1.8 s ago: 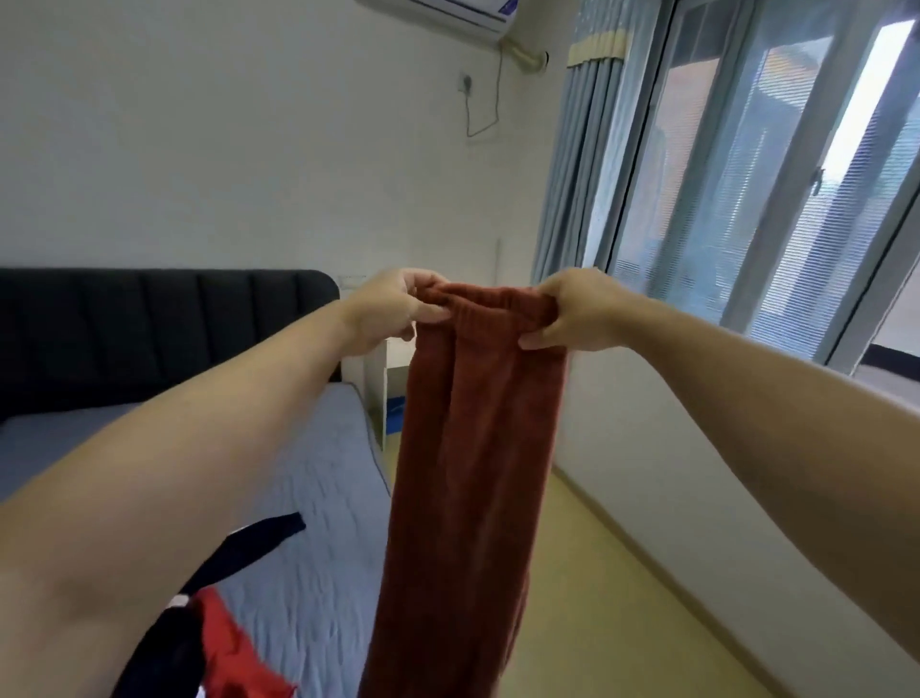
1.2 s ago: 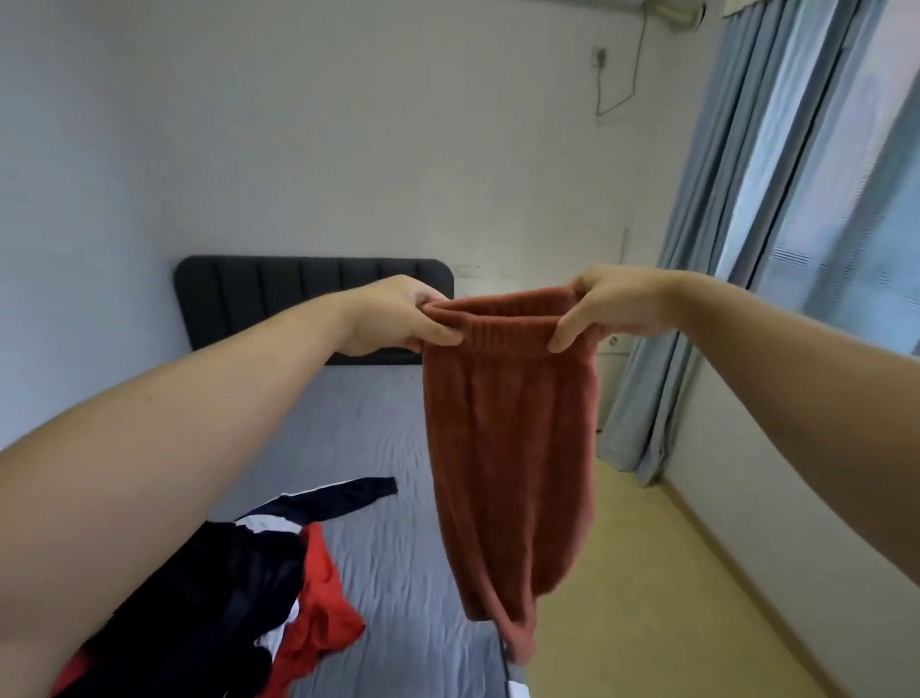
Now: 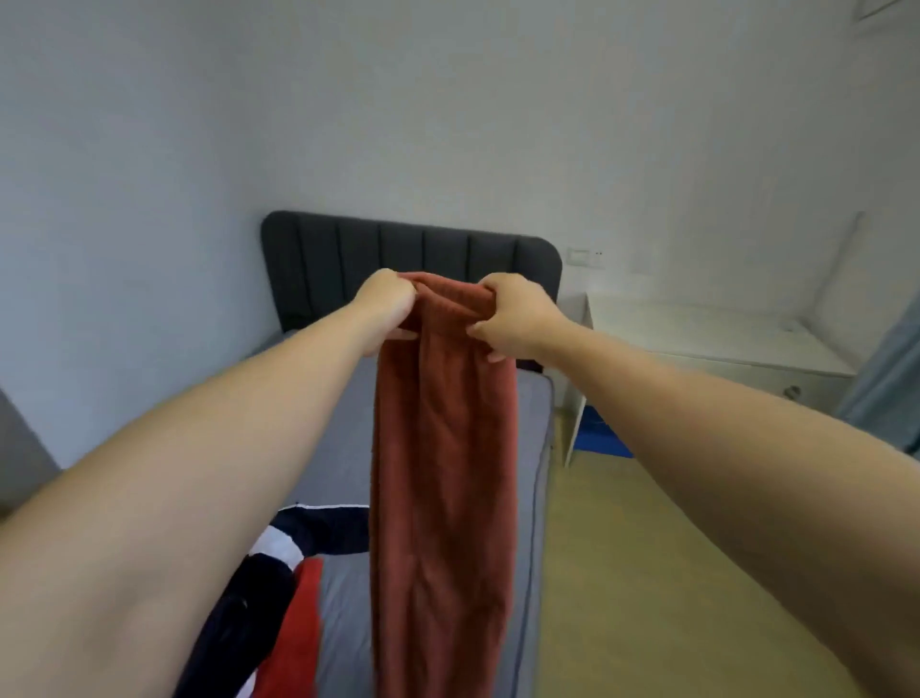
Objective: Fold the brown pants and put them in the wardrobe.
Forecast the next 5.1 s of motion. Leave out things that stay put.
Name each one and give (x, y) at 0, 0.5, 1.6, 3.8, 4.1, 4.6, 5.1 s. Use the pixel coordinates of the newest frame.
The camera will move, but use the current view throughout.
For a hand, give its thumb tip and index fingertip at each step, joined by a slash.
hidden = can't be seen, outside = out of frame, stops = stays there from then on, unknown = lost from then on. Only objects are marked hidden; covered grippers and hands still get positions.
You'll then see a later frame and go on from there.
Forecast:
brown fleece pants: (444, 496) (448, 341) outside outside (362, 680) outside outside
left hand: (413, 299)/(429, 293) (393, 320)/(400, 281) unknown
right hand: (472, 328)/(470, 309) (486, 342)/(475, 309) unknown

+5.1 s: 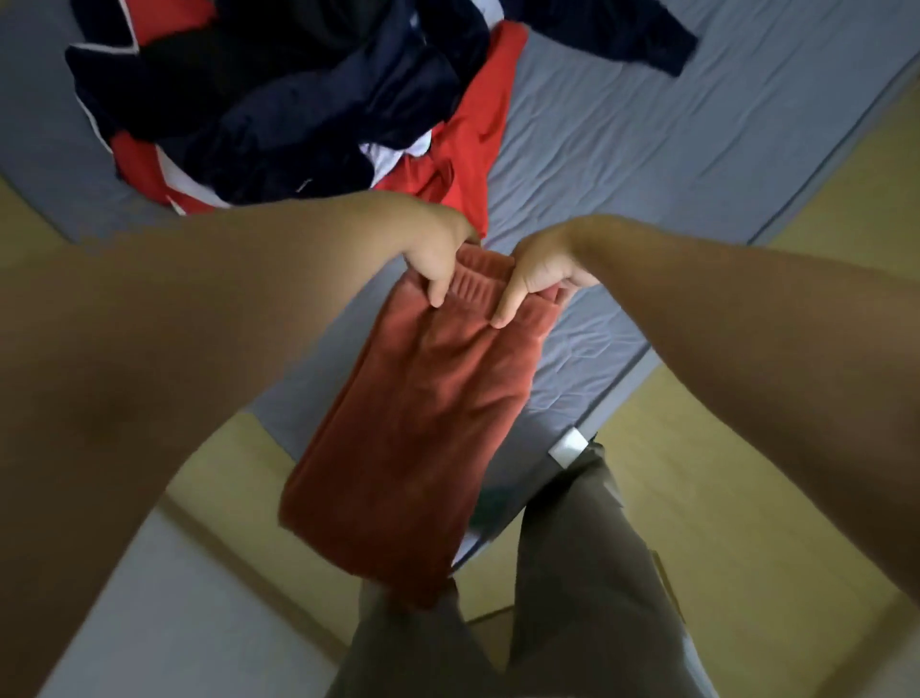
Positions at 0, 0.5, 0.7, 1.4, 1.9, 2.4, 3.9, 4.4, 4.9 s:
brown fleece pants: (424, 425) (430, 407) (429, 398) (408, 423) (415, 426) (334, 491) hidden hidden hidden
left hand: (438, 308)/(466, 270) (427, 352)/(446, 321) (391, 425)/(394, 399) (384, 437)/(383, 443) (383, 454)/(388, 454) (285, 513)/(296, 496) unknown
right hand: (503, 334)/(498, 310) (463, 393)/(482, 343) (427, 468)/(437, 415) (407, 455)/(436, 485) (409, 464)/(407, 466) (326, 518)/(361, 512) unknown

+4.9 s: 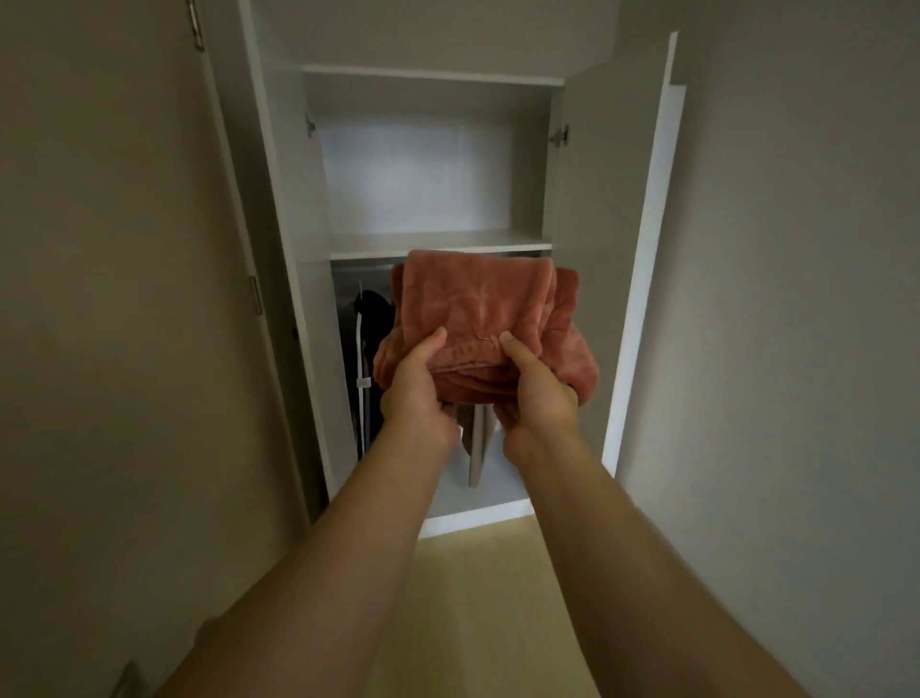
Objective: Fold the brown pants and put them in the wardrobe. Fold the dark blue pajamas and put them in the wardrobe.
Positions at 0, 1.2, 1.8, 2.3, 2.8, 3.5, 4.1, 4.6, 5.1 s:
brown fleece pants: (482, 325) (395, 187) (375, 220) (366, 219) (367, 216) hidden hidden hidden hidden
left hand: (454, 330)/(439, 339) (385, 187)/(381, 188) (356, 211)/(336, 195) (363, 231)/(358, 210) (363, 225)/(351, 207) (507, 164)/(497, 169) (661, 214)/(676, 213) outside unknown
right hand: (493, 337)/(511, 351) (398, 187)/(403, 197) (384, 216)/(393, 212) (371, 224)/(371, 218) (374, 216)/(367, 207) (523, 174)/(525, 181) (689, 224)/(682, 238) outside unknown

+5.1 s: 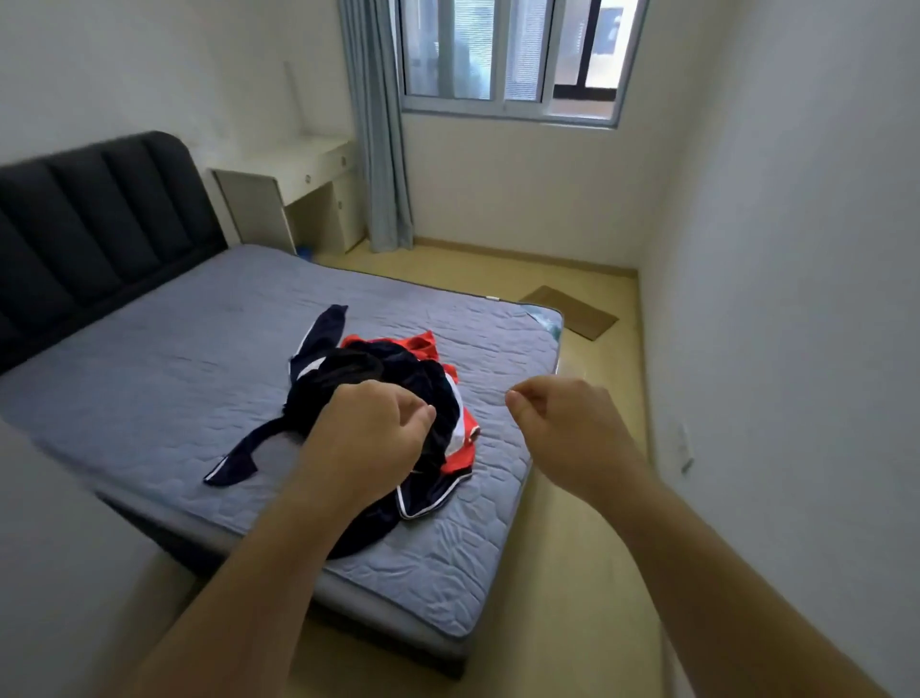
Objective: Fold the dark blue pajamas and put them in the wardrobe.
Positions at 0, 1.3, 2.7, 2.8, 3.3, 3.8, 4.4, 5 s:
dark blue velvet pajama top: (424, 386) (427, 336) (423, 361) (422, 348) (467, 229) (529, 158) (536, 137) (507, 130)
left hand: (429, 407)/(423, 423) (457, 375)/(452, 378) (447, 400)/(444, 399) (439, 385)/(437, 382) (464, 192)/(447, 190) (506, 98)/(490, 92) (524, 89)/(504, 83) (485, 73)/(465, 74)
right hand: (513, 392)/(506, 406) (482, 339)/(473, 340) (492, 375)/(491, 381) (491, 368)/(491, 375) (478, 257)/(467, 239) (532, 111)/(520, 112) (523, 71)/(519, 71) (510, 111)/(508, 102)

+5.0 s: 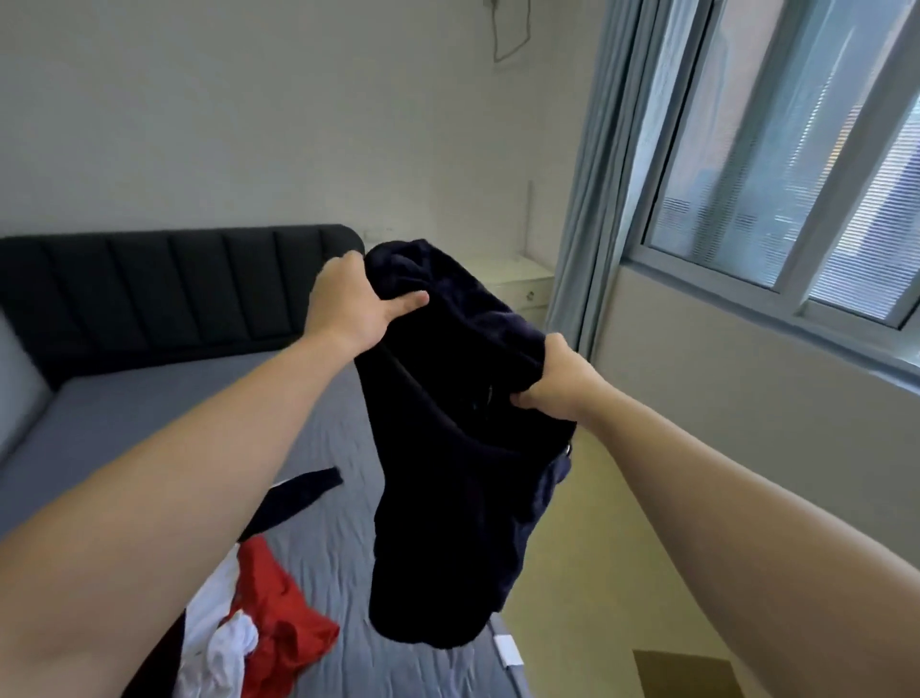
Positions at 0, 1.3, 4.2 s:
dark blue velvet pajama top: (457, 439) (395, 520) (417, 644)
left hand: (426, 293)/(367, 280) (369, 351)/(343, 302) (363, 611)/(296, 625)
right hand: (512, 391)/(537, 364) (428, 319)/(417, 327) (459, 574)/(479, 571)

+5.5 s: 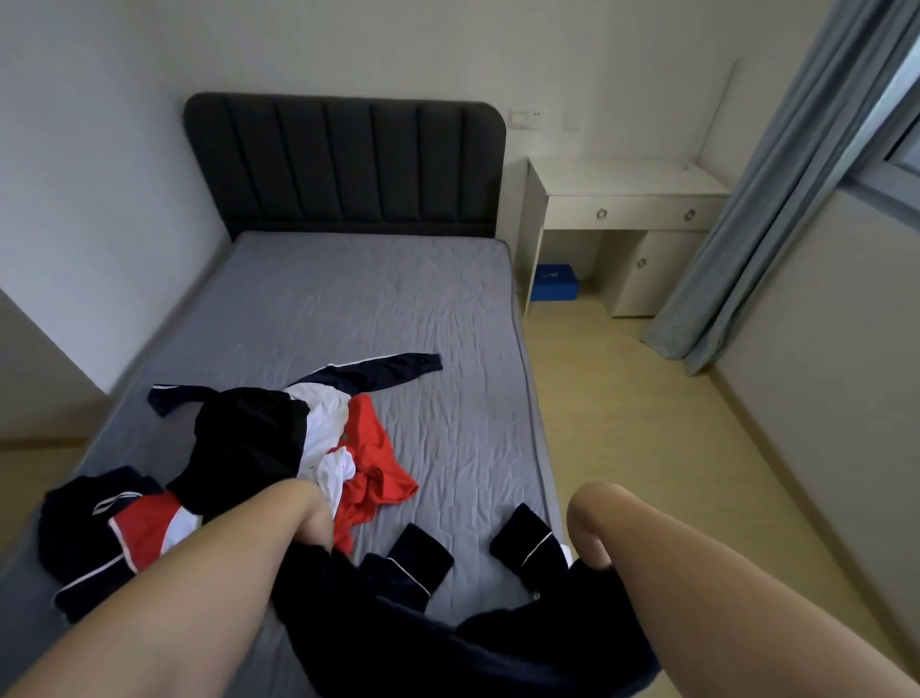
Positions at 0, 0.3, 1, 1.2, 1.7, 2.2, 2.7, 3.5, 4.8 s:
dark blue velvet pajama top: hidden (461, 493) (434, 295) (426, 392) (433, 509) (433, 526) (437, 538) (429, 540) (430, 584)

